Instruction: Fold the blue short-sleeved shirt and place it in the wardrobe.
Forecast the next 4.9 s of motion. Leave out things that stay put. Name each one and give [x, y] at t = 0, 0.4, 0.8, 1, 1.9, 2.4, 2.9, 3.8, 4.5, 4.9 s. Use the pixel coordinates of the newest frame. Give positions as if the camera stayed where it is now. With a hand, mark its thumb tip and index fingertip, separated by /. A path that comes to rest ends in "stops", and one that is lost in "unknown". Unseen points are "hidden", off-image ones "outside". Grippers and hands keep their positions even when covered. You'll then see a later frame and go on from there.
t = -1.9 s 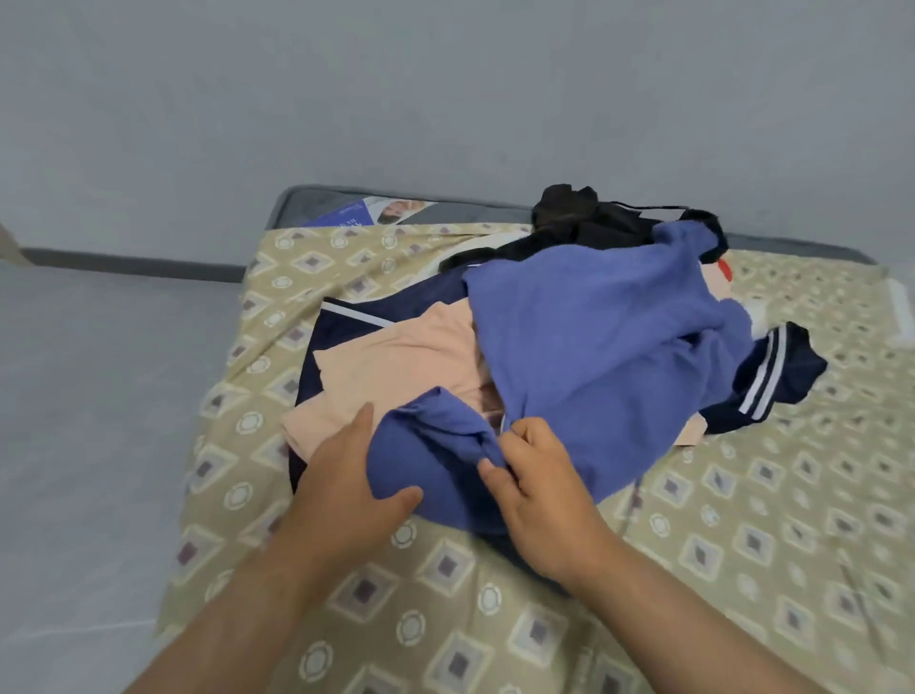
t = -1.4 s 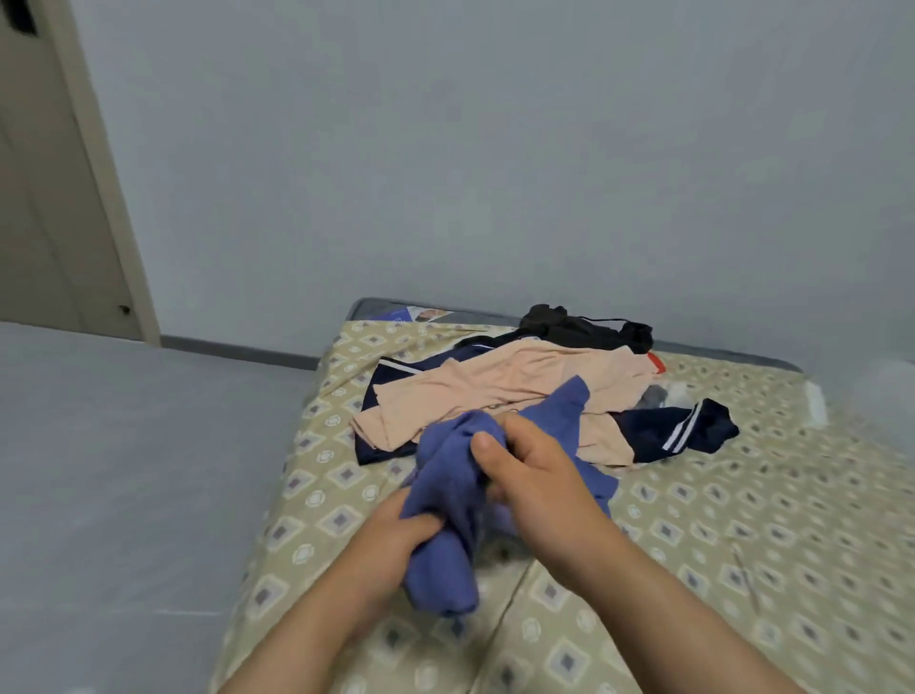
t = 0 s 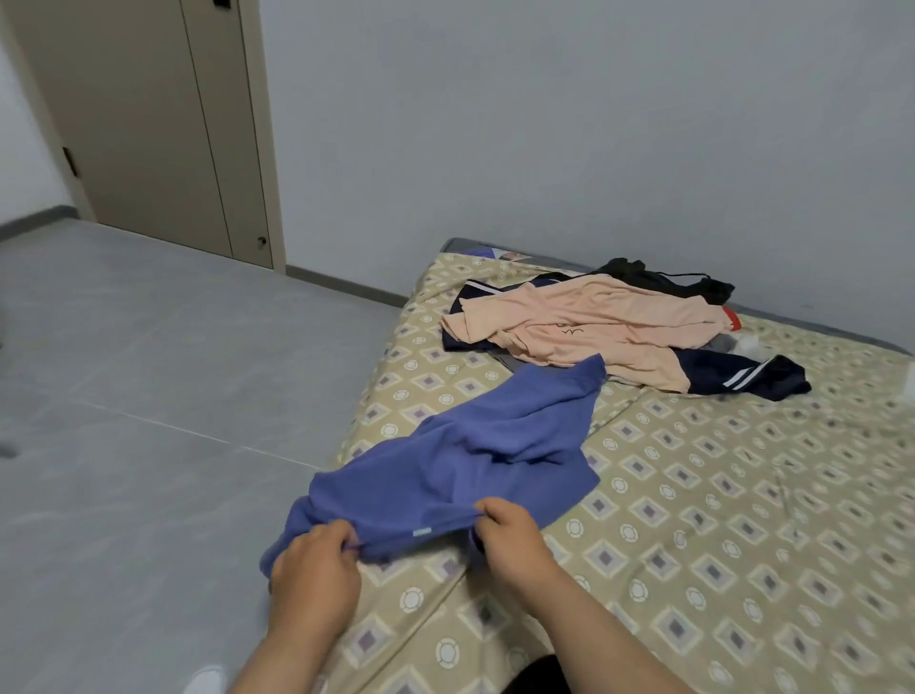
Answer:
blue short-sleeved shirt: [457, 465] [439, 477] [422, 456] [418, 438] outside hidden hidden outside hidden [745, 396]
left hand: [343, 542]/[350, 550] [253, 470]/[267, 465] [274, 405]/[242, 434] [204, 276]/[237, 284] unknown
right hand: [482, 521]/[475, 536] [499, 539]/[507, 549] [597, 400]/[608, 408] [661, 292]/[623, 293] unknown

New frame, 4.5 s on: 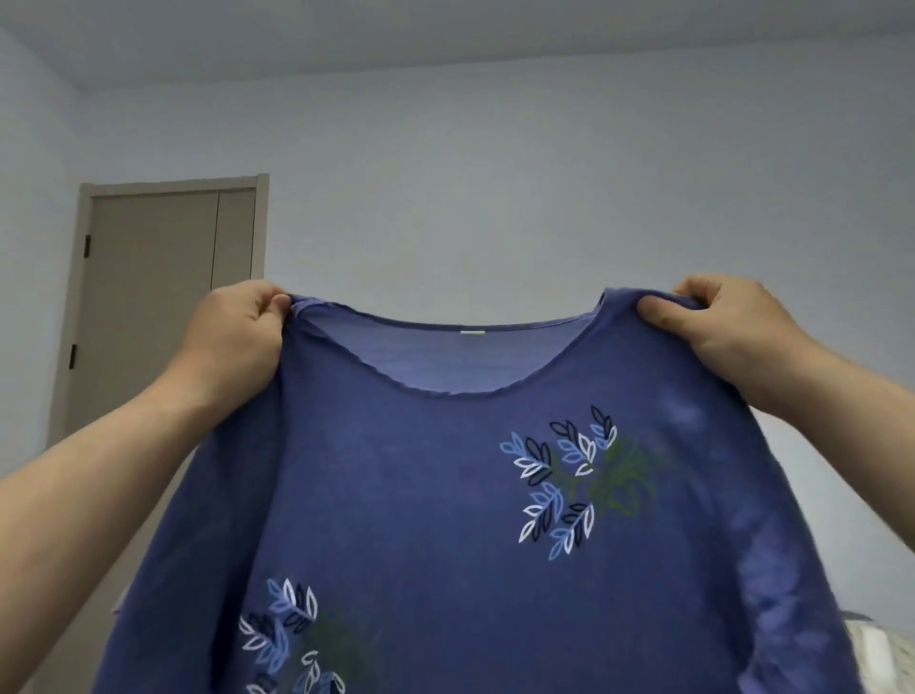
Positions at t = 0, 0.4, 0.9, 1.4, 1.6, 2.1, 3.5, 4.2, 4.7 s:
blue short-sleeved shirt: [465, 551] outside outside outside outside outside outside outside outside
left hand: [276, 294]/[297, 309] [365, 525]/[375, 548] outside outside outside outside outside outside outside
right hand: [637, 299]/[663, 323] [598, 554]/[628, 575] outside outside outside outside outside outside outside

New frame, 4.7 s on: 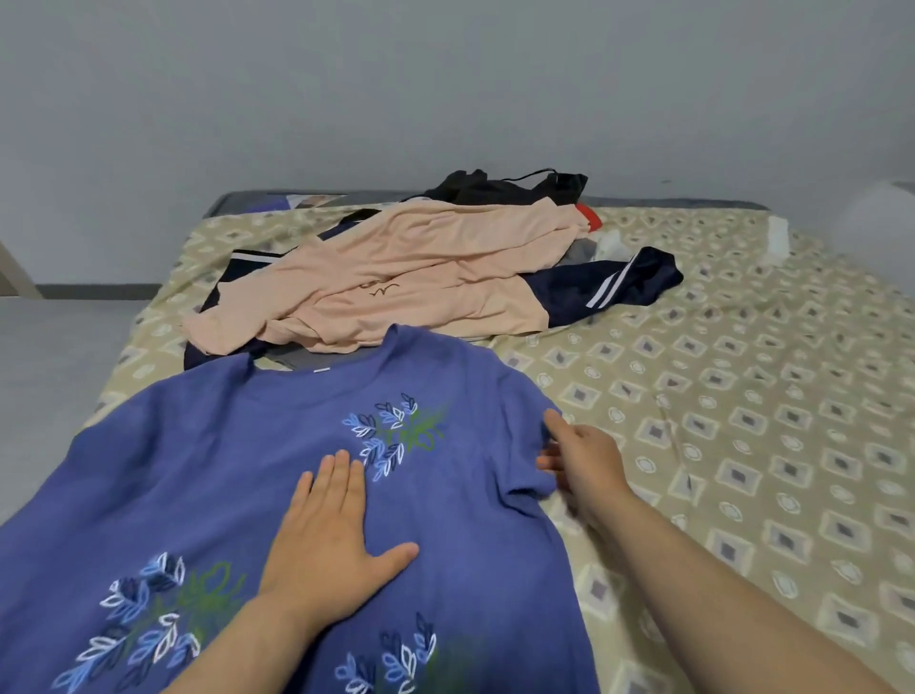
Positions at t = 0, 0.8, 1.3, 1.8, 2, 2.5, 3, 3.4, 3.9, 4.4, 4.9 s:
blue short-sleeved shirt: [307, 587] [431, 523] [487, 494] [473, 505] [482, 503] [405, 489] [414, 475] [383, 496] [416, 524] [344, 515] [309, 542]
left hand: [412, 536]/[355, 448] [531, 385]/[523, 354] [567, 323]/[563, 332] [559, 357]/[551, 365] [558, 340]/[554, 336] [583, 507]/[528, 399] [496, 441]/[462, 385] [461, 459]/[437, 420] [457, 359]/[469, 342] [466, 501]/[431, 415] [467, 493]/[424, 420]
right hand: [547, 413]/[544, 450] [572, 403]/[563, 424] [603, 425]/[589, 400] [592, 433]/[584, 401] [609, 434]/[596, 396] [585, 435]/[581, 425] [591, 432]/[586, 353] [540, 431]/[521, 409] [513, 469]/[498, 447] [497, 476]/[498, 439] [494, 473]/[495, 427]

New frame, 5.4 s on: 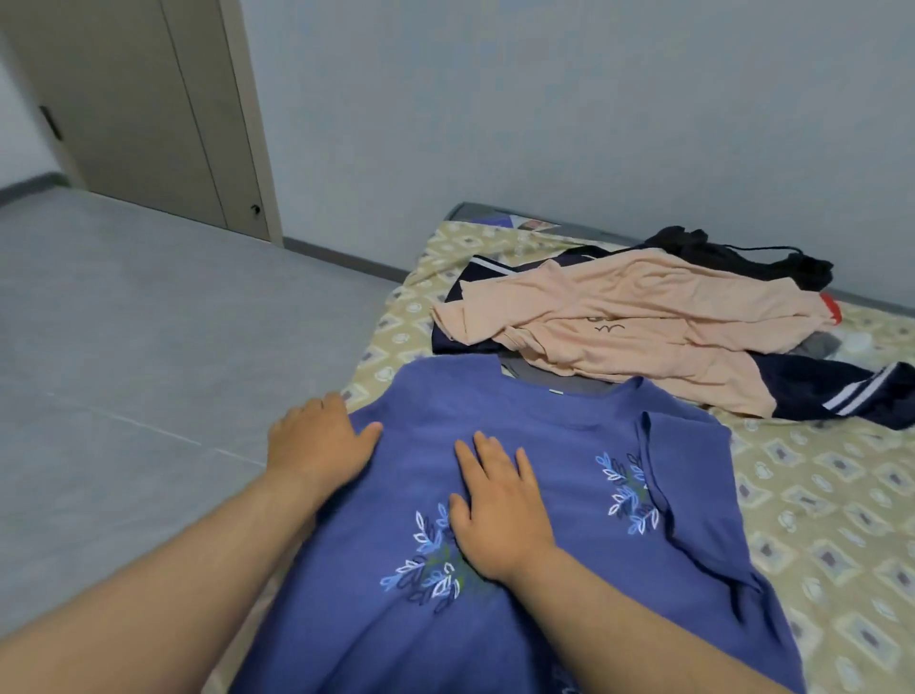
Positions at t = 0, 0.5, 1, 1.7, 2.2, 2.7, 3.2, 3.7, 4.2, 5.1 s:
blue short-sleeved shirt: [522, 580] [515, 565] [513, 561] [511, 564] [510, 564] [519, 564] [517, 568] [509, 560] [513, 571] [521, 567]
left hand: [376, 420]/[338, 414] [432, 386]/[446, 398] [383, 410]/[373, 409] [378, 416]/[351, 422] [363, 445]/[371, 420] [360, 406]/[367, 412] [345, 418]/[336, 420] [319, 451]/[297, 496] [324, 528]/[301, 546] [281, 375]/[279, 392]
right hand: [456, 490]/[462, 434] [454, 496]/[458, 446] [454, 497]/[460, 453] stops

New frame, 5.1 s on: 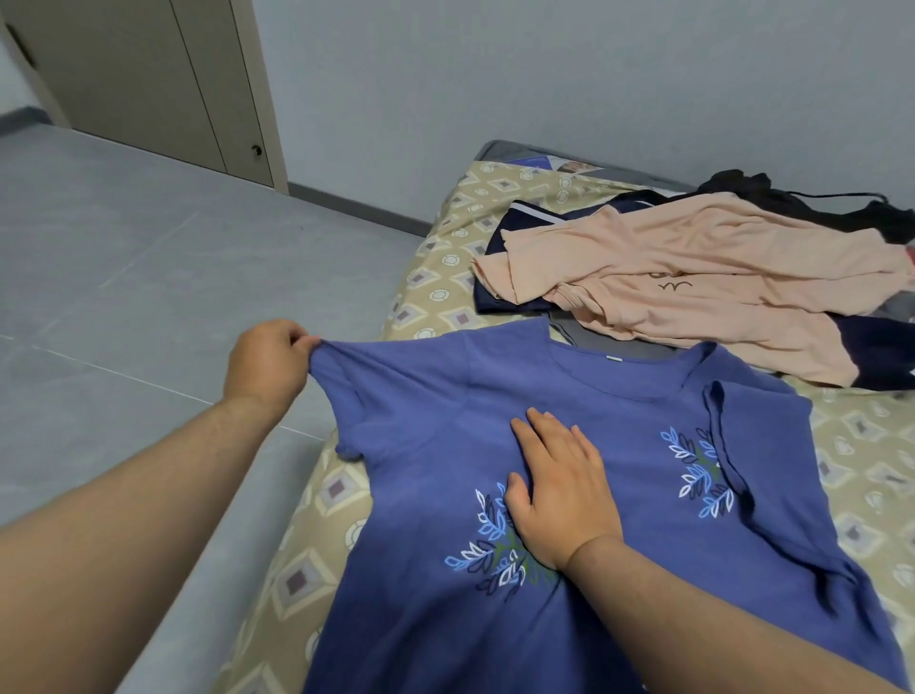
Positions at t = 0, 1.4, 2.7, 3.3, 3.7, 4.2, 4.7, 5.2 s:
blue short-sleeved shirt: [586, 551] [588, 549] [589, 638] outside outside outside outside hidden
left hand: [308, 337]/[306, 355] [386, 392]/[384, 376] [458, 645]/[423, 543] outside outside outside outside unknown
right hand: [514, 476]/[516, 424] [513, 475]/[517, 422] [648, 682]/[650, 585] outside outside outside outside unknown

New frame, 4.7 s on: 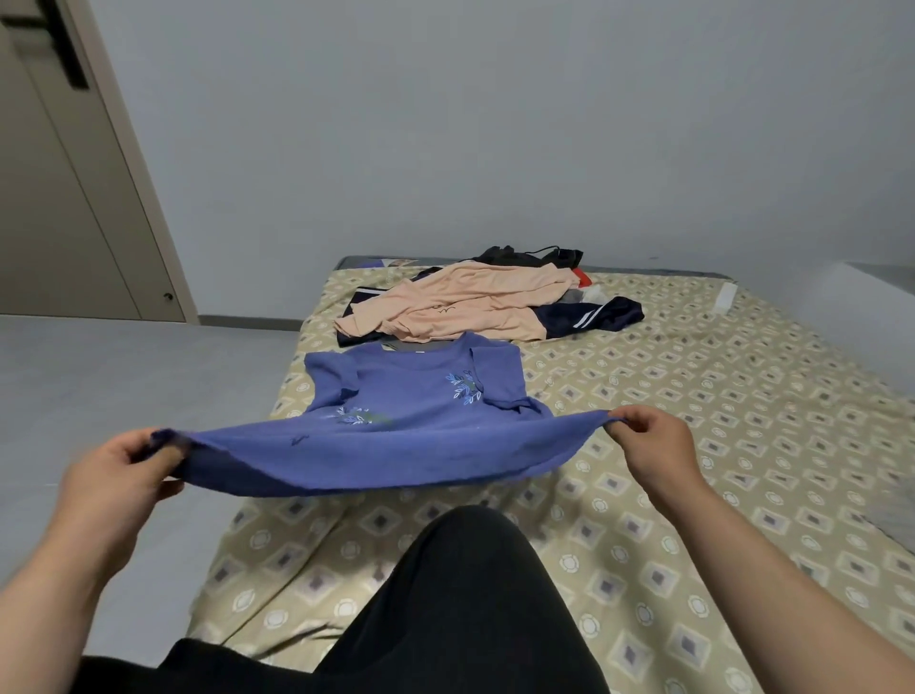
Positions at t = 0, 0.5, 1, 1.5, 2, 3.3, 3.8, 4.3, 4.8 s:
blue short-sleeved shirt: [400, 429] [397, 452] [400, 487] [402, 463] [403, 468] [397, 459] [395, 445] [379, 436] [336, 441]
left hand: [178, 450]/[189, 443] [159, 402]/[175, 407] [213, 453]/[228, 461] [281, 380]/[280, 372] [273, 511]/[243, 522] [262, 416]/[272, 393] [331, 408]/[317, 386] [411, 460]/[401, 424] [293, 433]/[307, 430]
right hand: [607, 422]/[602, 422] [603, 411]/[605, 415] [596, 446]/[581, 439] [534, 388]/[536, 370] [523, 475]/[530, 485] [521, 391]/[504, 370] [486, 380]/[486, 367] [474, 406]/[463, 378] [327, 424]/[333, 392]

